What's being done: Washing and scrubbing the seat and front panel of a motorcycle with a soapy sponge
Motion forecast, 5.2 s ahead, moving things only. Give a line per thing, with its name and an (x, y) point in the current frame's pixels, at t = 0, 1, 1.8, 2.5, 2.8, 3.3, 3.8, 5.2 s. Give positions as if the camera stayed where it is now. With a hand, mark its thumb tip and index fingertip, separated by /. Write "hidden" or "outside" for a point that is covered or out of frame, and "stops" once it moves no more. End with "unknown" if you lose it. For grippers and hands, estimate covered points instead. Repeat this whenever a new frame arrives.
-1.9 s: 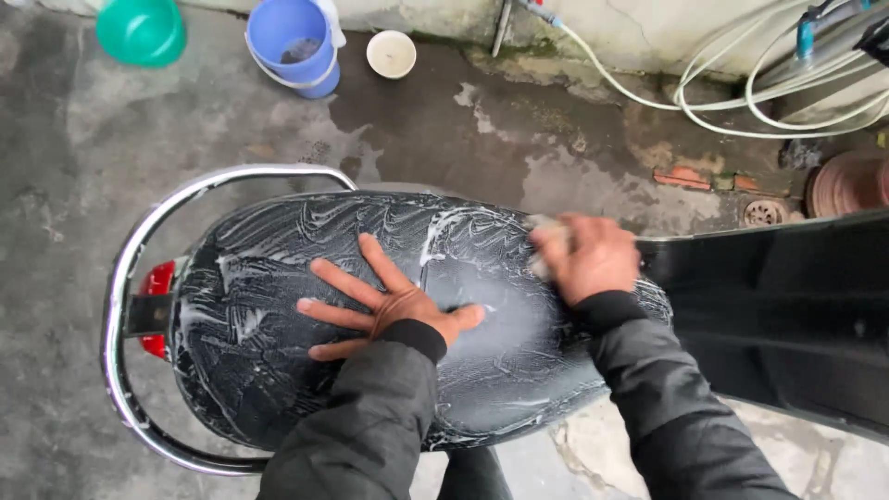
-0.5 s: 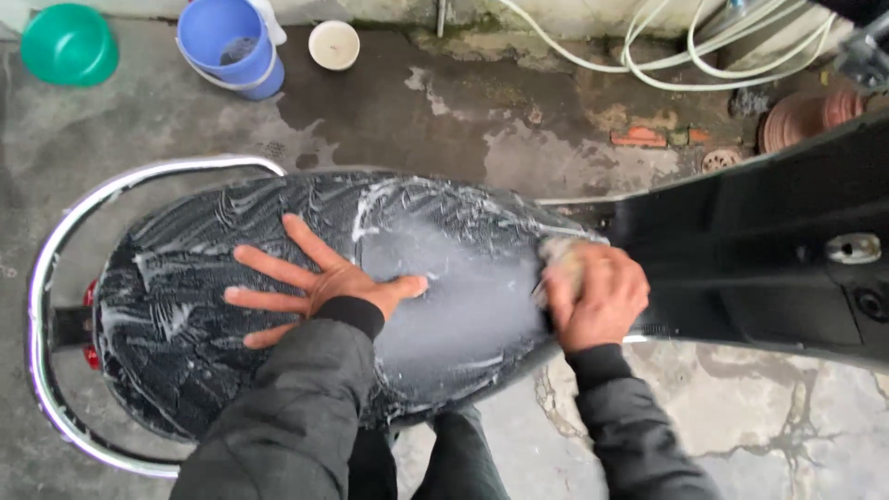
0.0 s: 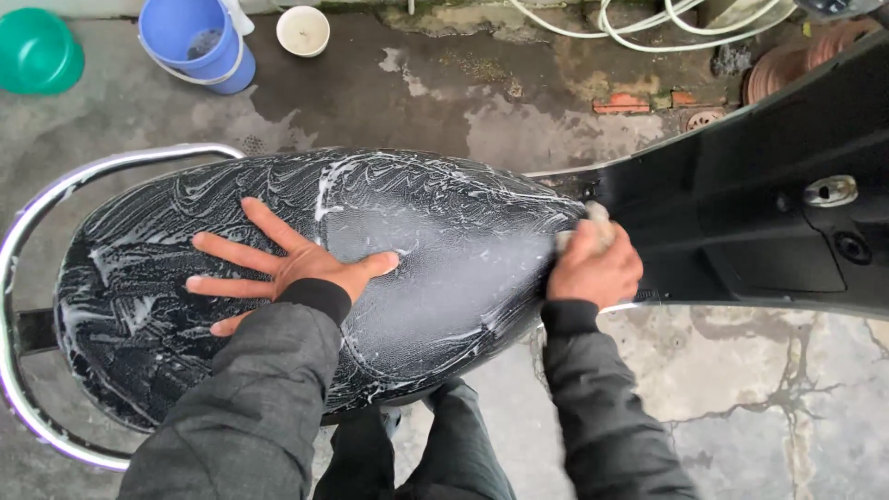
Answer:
beige soapy sponge cloth: (589, 228) (520, 178) (373, 162) (145, 195) (92, 188) (135, 169) (180, 167) (161, 199)
left hand: (404, 256)/(239, 204) (400, 262)/(240, 204) (362, 291)/(234, 227) (281, 322)/(113, 286) (269, 325)/(124, 284) (245, 338)/(109, 291) (250, 324)/(118, 289) (273, 357)/(122, 319)
right hand: (584, 228)/(609, 227) (498, 180)/(529, 176) (356, 182)/(384, 152) (156, 214)/(150, 167) (83, 221)/(93, 177) (122, 194)/(142, 155) (169, 201)/(180, 153) (186, 217)/(165, 160)

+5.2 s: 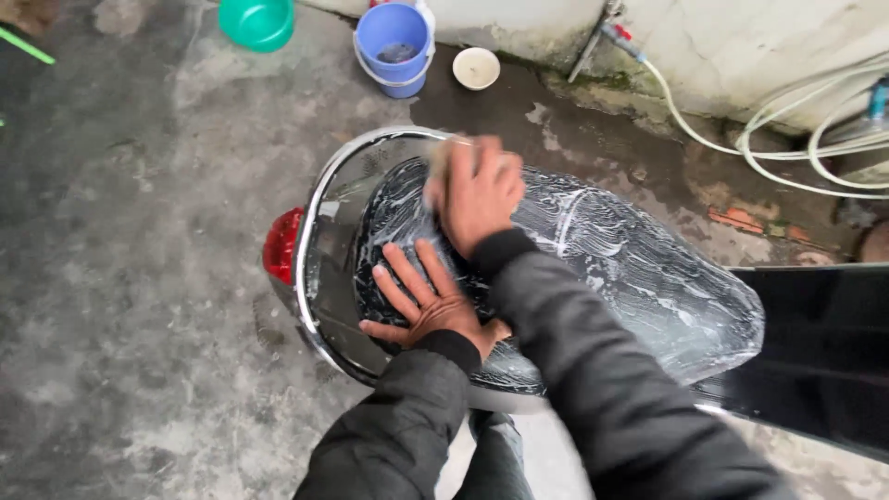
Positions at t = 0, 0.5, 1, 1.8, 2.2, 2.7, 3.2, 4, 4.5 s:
beige soapy sponge cloth: (444, 164) (604, 214) (695, 262) (639, 354) (730, 348) (716, 311) (697, 327) (709, 348) (710, 318)
left hand: (500, 317)/(418, 242) (504, 318)/(416, 240) (520, 319)/(422, 241) (576, 352)/(474, 283) (578, 349)/(476, 279) (577, 354)/(473, 278) (573, 349)/(472, 277) (579, 355)/(472, 277) (581, 358)/(472, 276)
right hand: (447, 184)/(472, 138) (589, 229)/(625, 210) (659, 277)/(698, 255) (625, 375)/(663, 350) (693, 362)/(751, 346) (695, 332)/(733, 308) (688, 341)/(729, 321) (691, 353)/(742, 352) (689, 336)/(731, 317)

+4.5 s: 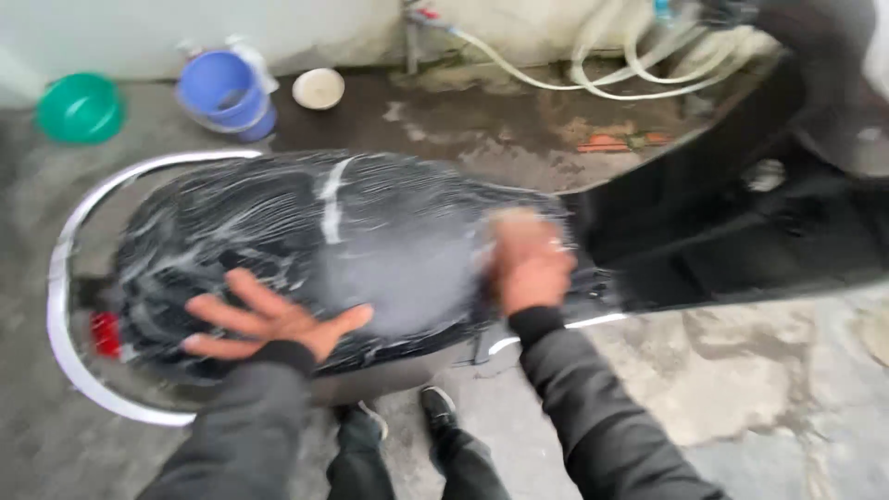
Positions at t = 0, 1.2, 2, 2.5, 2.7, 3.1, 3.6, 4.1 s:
beige soapy sponge cloth: (506, 233) outside outside outside outside outside outside outside
left hand: (365, 314)/(221, 276) outside outside outside outside outside outside outside
right hand: (497, 257)/(519, 225) outside outside outside outside outside outside outside

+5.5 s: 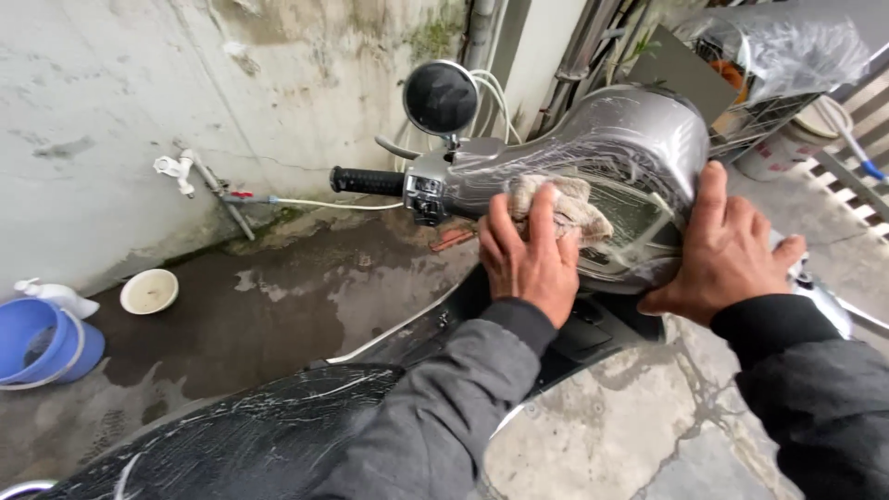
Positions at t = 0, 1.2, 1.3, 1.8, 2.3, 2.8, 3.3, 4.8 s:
beige soapy sponge cloth: (561, 208) (708, 144) (714, 150) (740, 208) (828, 313) (803, 234) (789, 223) (770, 257)
left hand: (557, 223)/(529, 187) (717, 167)/(719, 116) (722, 182)/(733, 126) (693, 183)/(686, 100) (725, 292)/(653, 156) (696, 298)/(651, 153) (692, 299)/(651, 152) (728, 241)/(664, 158)
right hand: (634, 312)/(717, 162) (636, 304)/(718, 212) (641, 294)/(771, 191) (672, 244)/(722, 190) (804, 340)/(837, 306) (753, 270)/(785, 233) (761, 255)/(764, 219) (807, 275)/(770, 245)

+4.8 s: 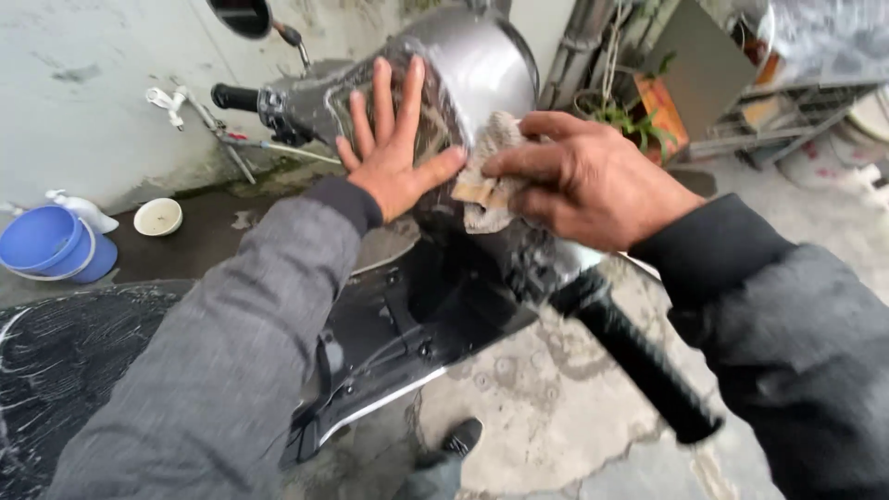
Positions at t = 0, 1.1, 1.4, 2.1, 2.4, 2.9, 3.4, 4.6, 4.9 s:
beige soapy sponge cloth: (489, 172) (507, 66) (496, 74) (438, 29) (456, 43) (604, 150) (578, 145) (526, 123) (567, 139)
left hand: (464, 156)/(417, 68) (575, 158)/(450, 138) (570, 159)/(449, 137) (604, 195)/(490, 156) (608, 242)/(477, 167) (469, 377)/(404, 277) (586, 159)/(540, 178) (598, 147)/(498, 151) (644, 142)/(513, 170)
right hand: (522, 194)/(495, 161) (530, 100)/(496, 72) (513, 106)/(482, 89) (472, 46)/(436, 47) (477, 51)/(460, 36) (632, 146)/(579, 124) (601, 152)/(561, 127) (548, 116)/(509, 101) (587, 134)/(538, 125)

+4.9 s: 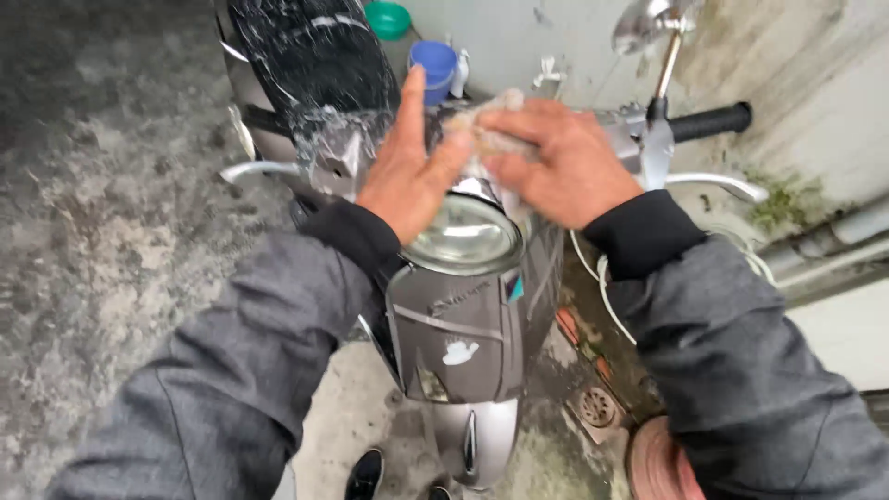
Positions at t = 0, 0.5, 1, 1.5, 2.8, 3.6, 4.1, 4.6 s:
beige soapy sponge cloth: (486, 132) (435, 117) (380, 203) (409, 163) (358, 161) (407, 116) (504, 137) (604, 125)
left hand: (467, 133)/(417, 62) (420, 139)/(407, 106) (399, 230)/(359, 222) (425, 184)/(384, 164) (341, 151)/(343, 128) (385, 123)/(396, 98) (514, 68)/outside (528, 190)/(490, 118)
right hand: (491, 137)/(488, 105) (503, 252)/(527, 106) (504, 249)/(515, 112) (512, 247)/(513, 109) (483, 231)/(516, 102) (481, 236)/(525, 105) (462, 181)/(495, 89) (577, 161)/(559, 108)

